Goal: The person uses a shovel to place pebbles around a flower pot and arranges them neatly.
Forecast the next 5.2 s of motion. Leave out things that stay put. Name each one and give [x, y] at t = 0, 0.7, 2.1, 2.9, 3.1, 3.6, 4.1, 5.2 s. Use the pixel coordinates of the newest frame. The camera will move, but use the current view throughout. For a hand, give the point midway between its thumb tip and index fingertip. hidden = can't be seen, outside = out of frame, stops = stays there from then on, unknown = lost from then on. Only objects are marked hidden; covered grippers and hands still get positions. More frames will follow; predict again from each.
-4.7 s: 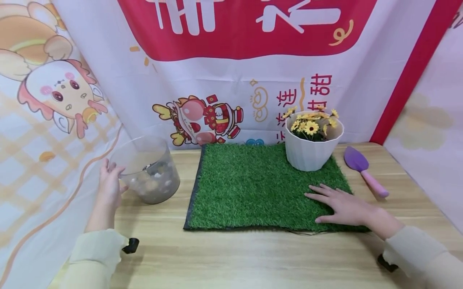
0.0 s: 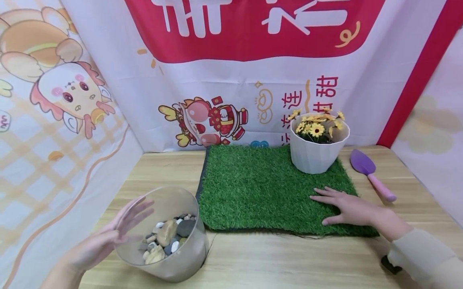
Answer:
translucent plastic tub of pebbles: [163, 234] [184, 243] [237, 241] [246, 245] [246, 246] [249, 246] [251, 252] [258, 249]
large smooth tan pebble: [167, 232] [186, 241] [230, 239] [238, 244] [237, 245] [239, 247] [240, 253] [247, 246]
left hand: [133, 216] [155, 223] [209, 218] [215, 224] [214, 225] [218, 227] [218, 232] [228, 216]

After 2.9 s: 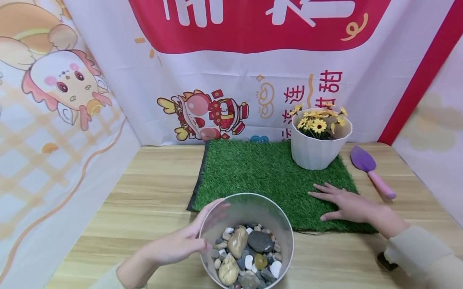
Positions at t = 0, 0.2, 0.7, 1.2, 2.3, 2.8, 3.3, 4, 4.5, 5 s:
translucent plastic tub of pebbles: [246, 242] [246, 243] [249, 244] [251, 249] [258, 246] [270, 244] [281, 244] stops
large smooth tan pebble: [238, 242] [237, 242] [240, 244] [241, 251] [248, 243] [257, 240] [264, 242] stops
left hand: [215, 221] [214, 222] [218, 224] [217, 230] [228, 213] [241, 211] [250, 209] [256, 205] stops

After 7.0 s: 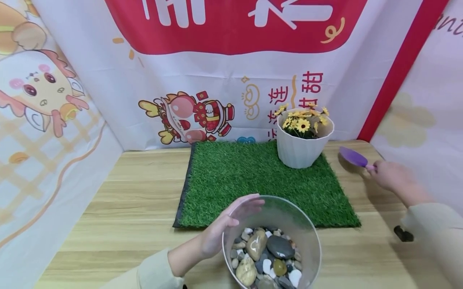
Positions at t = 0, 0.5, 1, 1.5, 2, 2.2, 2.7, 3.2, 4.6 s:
purple shovel with pink handle: [363, 163] [367, 165] [361, 168] [342, 166] [330, 161] [325, 165] [310, 197] [308, 233] [291, 243]
right hand: [367, 171] [373, 172] [369, 175] [351, 174] [343, 168] [338, 172] [322, 201] [312, 231] [310, 241]

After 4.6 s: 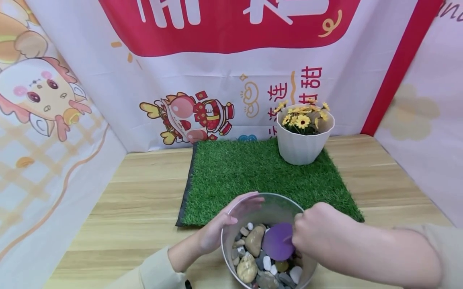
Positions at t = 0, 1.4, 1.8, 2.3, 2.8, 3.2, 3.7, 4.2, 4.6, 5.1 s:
purple shovel with pink handle: [288, 239] [285, 236] [284, 231] [278, 234] [277, 239] [276, 237] [278, 236] [280, 236] [280, 232] [285, 222]
large smooth tan pebble: [255, 240] [250, 235] [249, 238] [240, 241] [236, 241] [236, 242] [236, 242] [235, 237] [237, 231] [259, 219]
left hand: [246, 204] [246, 201] [246, 199] [244, 198] [243, 196] stops
right hand: [310, 237] [299, 230] [295, 227] [285, 233] [285, 236] [286, 235] [289, 235] [293, 232] [296, 228] [301, 219]

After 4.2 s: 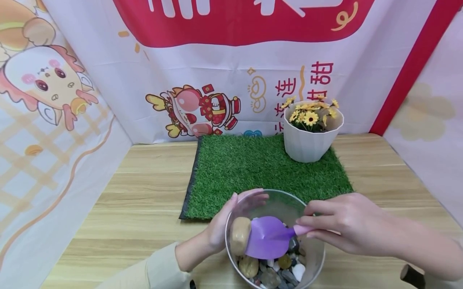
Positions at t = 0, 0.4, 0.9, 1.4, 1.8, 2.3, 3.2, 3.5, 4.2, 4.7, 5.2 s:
purple shovel with pink handle: [284, 234] [285, 231] [290, 221] [297, 212] [302, 198] [313, 175] [314, 173] [314, 173] [300, 168] [293, 163] [294, 164]
large smooth tan pebble: [240, 235] [242, 229] [265, 219] [280, 208] [288, 193] [300, 170] [304, 167] [304, 169] [292, 164] [282, 157] [270, 145]
left hand: [247, 190] [246, 190] [246, 191] [247, 190] [246, 193] [251, 198] stops
right hand: [298, 232] [301, 228] [307, 219] [314, 212] [322, 199] [331, 179] [321, 178] [319, 178] [307, 174] [297, 171] [297, 170]

